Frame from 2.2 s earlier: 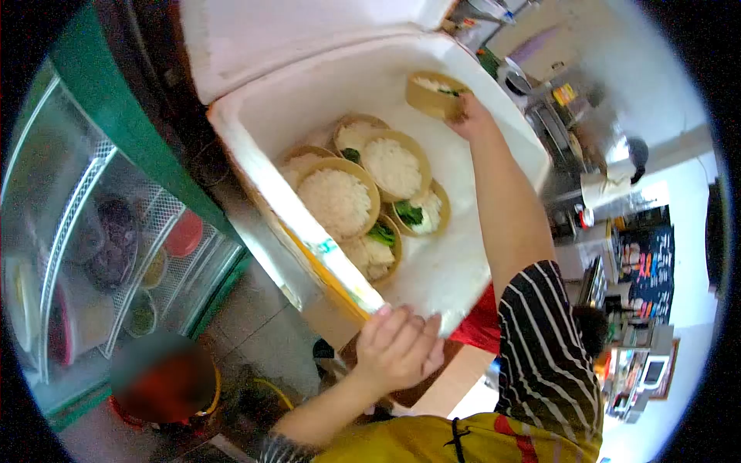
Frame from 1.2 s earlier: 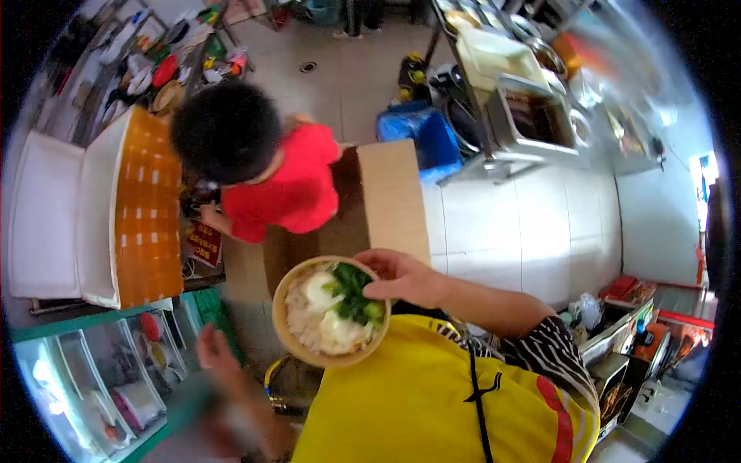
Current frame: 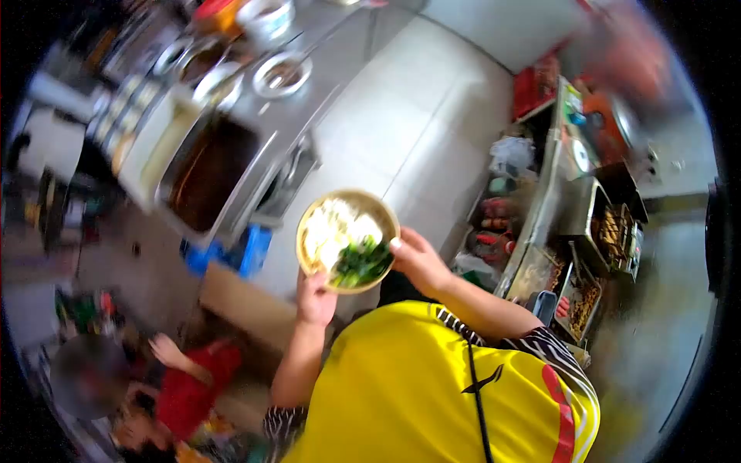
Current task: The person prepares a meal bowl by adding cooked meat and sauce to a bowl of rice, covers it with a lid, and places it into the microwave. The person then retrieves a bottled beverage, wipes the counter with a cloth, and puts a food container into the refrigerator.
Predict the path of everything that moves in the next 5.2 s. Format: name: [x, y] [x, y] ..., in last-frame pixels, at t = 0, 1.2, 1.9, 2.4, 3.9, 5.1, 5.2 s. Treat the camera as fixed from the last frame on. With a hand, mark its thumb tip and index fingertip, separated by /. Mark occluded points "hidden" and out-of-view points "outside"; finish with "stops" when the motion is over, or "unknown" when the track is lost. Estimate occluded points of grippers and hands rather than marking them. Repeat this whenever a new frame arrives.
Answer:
paper bowl of rice, egg and greens: [347, 241] [396, 25] outside [348, 23] [375, 100] [315, 124] [314, 124]
left hand: [319, 273]/[318, 240] [371, 29]/[372, 32] outside [357, 19]/[345, 34] [389, 104]/[381, 121] [321, 130]/[313, 134] [320, 130]/[312, 135]
right hand: [394, 241]/[382, 232] [418, 26]/[412, 34] outside [321, 35]/[313, 37] [369, 99]/[366, 102] [299, 60]/[298, 54] [299, 60]/[298, 54]

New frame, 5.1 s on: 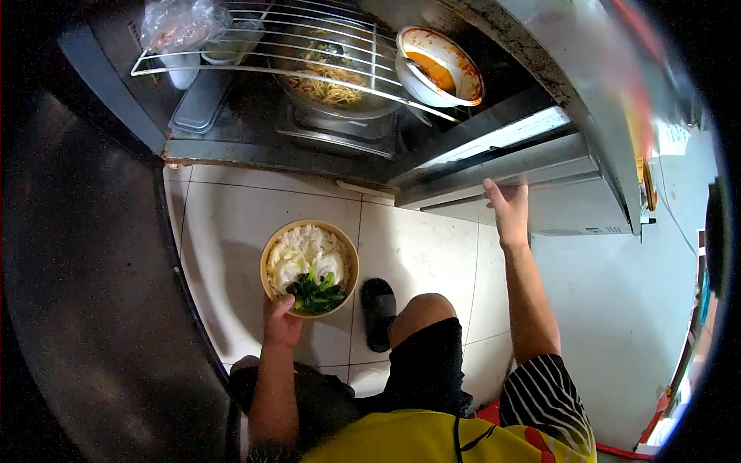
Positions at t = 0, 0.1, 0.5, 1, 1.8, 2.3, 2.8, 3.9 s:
paper bowl of rice, egg and greens: [309, 269] [308, 268] [300, 266] [288, 282] stops
large black pot of braising sauce: hidden hidden hidden outside outside outside [336, 6] [298, 20]
left hand: [290, 299]/[282, 270] [289, 298]/[279, 269] [281, 298]/[274, 271] [278, 319]/[259, 294] [278, 316]/[257, 285] stops
right hand: [488, 182]/[503, 173] [488, 182]/[503, 174] [448, 218]/[445, 208] outside outside outside [374, 39]/[371, 43] [382, 2]/[370, 9]

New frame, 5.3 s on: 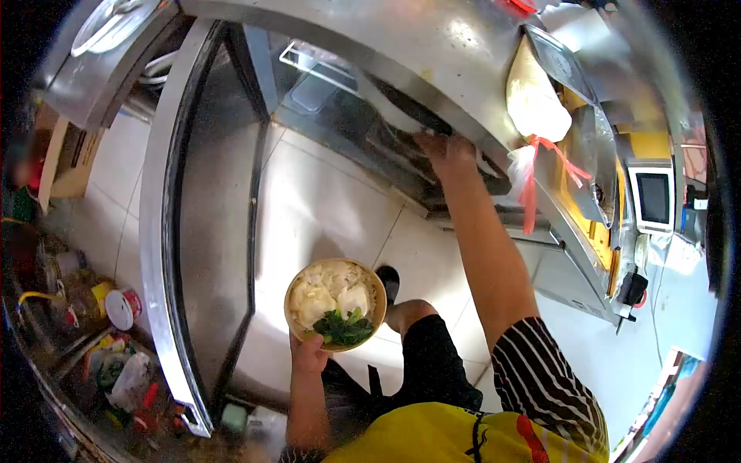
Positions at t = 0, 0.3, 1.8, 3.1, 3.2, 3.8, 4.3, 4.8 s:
paper bowl of rice, egg and greens: [336, 304] [330, 343] [289, 165] [199, 456] outside hidden hidden hidden
large black pot of braising sauce: [417, 116] [410, 121] [388, 156] [329, 309] [323, 337] [415, 203] outside outside
left hand: [320, 334]/[303, 304] [313, 375]/[292, 345] [244, 203]/[260, 161] outside/[168, 433] outside/[161, 459] unknown
right hand: [446, 116]/[438, 112] [439, 132]/[431, 131] [439, 209]/[434, 201] [430, 414]/[420, 380] [440, 442]/[429, 405] [593, 430]/[573, 375] [631, 181]/[593, 148] [609, 118]/[578, 109]

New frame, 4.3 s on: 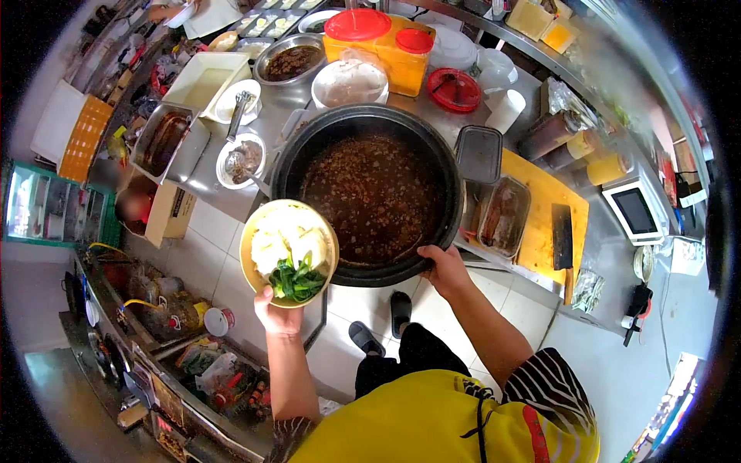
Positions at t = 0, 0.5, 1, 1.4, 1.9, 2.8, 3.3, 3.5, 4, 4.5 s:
paper bowl of rice, egg and greens: [289, 253] [310, 234] [324, 231] [344, 240] [335, 247] [240, 396] [241, 390] [233, 377] [210, 337] [227, 270]
stainless steel refrigerator door: [313, 318] [313, 318] [313, 318] [313, 318] [313, 318] [279, 276] [311, 277] [285, 273] hidden hidden
large black pot of braising sauce: [366, 194] [373, 178] [375, 171] [380, 168] stops
metal tongs: [237, 115] [237, 115] [237, 115] [237, 115] [237, 115] [237, 115] [237, 115] [237, 115] [237, 109] [243, 89]
left hand: [270, 288]/[269, 249] [288, 267]/[288, 233] [301, 266]/[299, 229] [317, 275]/[318, 238] [312, 281]/[314, 246] [233, 424]/[223, 391] [231, 416]/[229, 386] [223, 405]/[221, 374] [200, 367]/[197, 339] [200, 299]/[215, 278]
right hand: [423, 249]/[424, 236] [436, 220]/[436, 214] [443, 206]/[441, 203] [453, 193]/[448, 195] [471, 231]/[459, 234] [296, 366]/[282, 345] [314, 328]/[317, 324] [237, 270]/[239, 267] [237, 139]/[240, 123] [258, 103]/[263, 90]

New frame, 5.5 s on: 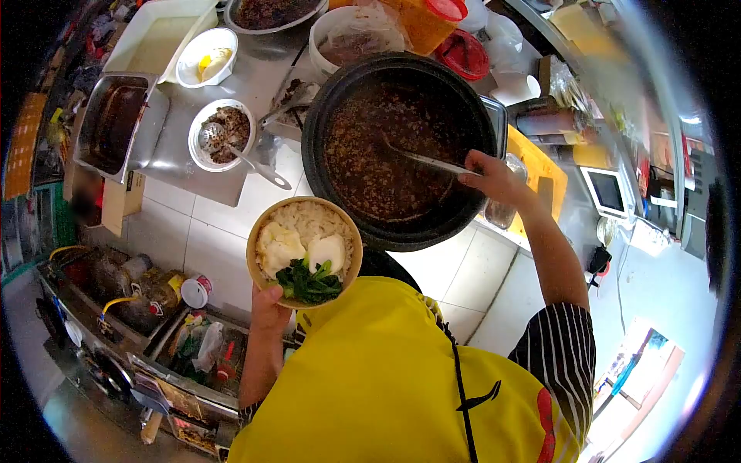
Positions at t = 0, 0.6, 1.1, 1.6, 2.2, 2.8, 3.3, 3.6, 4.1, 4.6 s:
paper bowl of rice, egg and greens: [304, 251] [307, 250] [288, 243] [263, 253] [268, 240] [289, 212] [289, 205] [285, 204] [305, 194] [334, 176]
metal tongs: [431, 162] [441, 169] [469, 174] [512, 237] [497, 232] [483, 159] [466, 185] [469, 195] [476, 200] [524, 189]
slab of braised pork belly: hidden [392, 152] [421, 158] [447, 284] [464, 274] [443, 127] [432, 140] [433, 150] [441, 147] [481, 133]
left hand: [279, 287]/[277, 249] [281, 286]/[274, 250] [264, 281]/[255, 248] [251, 278]/[240, 252] [252, 268]/[241, 244] [259, 257]/[251, 225] [261, 249]/[252, 215] [259, 249]/[250, 214] [278, 237]/[269, 197] [305, 208]/[302, 172]
right hand: [463, 177]/[472, 172] [476, 192]/[474, 184] [523, 226]/[519, 211] [555, 240]/[553, 235] [553, 227]/[551, 218] [523, 219]/[529, 202] [491, 231]/[495, 214] [491, 239]/[496, 226] [492, 246]/[498, 232] [548, 268]/[553, 249]

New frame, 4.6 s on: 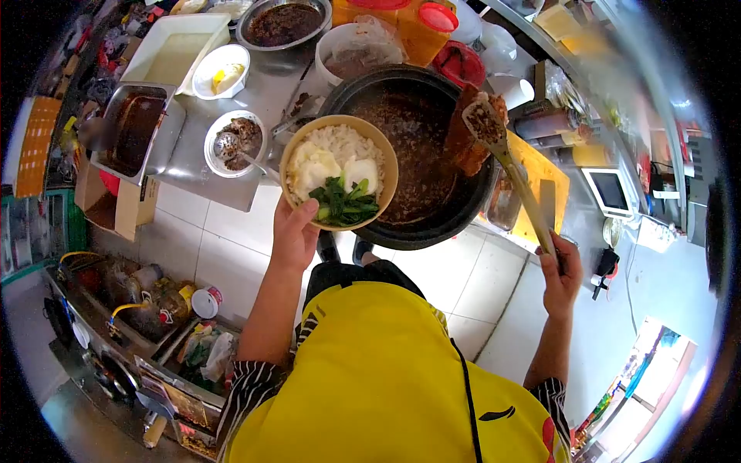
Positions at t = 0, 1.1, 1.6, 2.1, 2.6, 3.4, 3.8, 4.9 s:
paper bowl of rice, egg and greens: [338, 172] [349, 172] [354, 172] [318, 176] [234, 217] [203, 270] [203, 262] [223, 262]
metal tongs: [516, 179] [417, 195] [377, 213] [368, 230] [233, 94] [212, 84] [212, 90] [175, 115]
slab of braised pork belly: [472, 131] [364, 163] [332, 178] [304, 176] [221, 219] [193, 274] [191, 264] [210, 262]
left hand: [312, 199]/[310, 170] [320, 210]/[317, 171] [334, 212]/[326, 176] [295, 218]/[300, 175] [213, 268]/[225, 219] [191, 320]/[195, 282] [188, 311]/[195, 269] [224, 316]/[218, 267]
right hand: [546, 254]/[550, 236] [500, 252]/[491, 238] [469, 264]/[467, 252] [506, 278]/[514, 288] [303, 119]/[322, 117] [232, 110]/[238, 94] [233, 116]/[239, 95] [267, 239]/[270, 237]

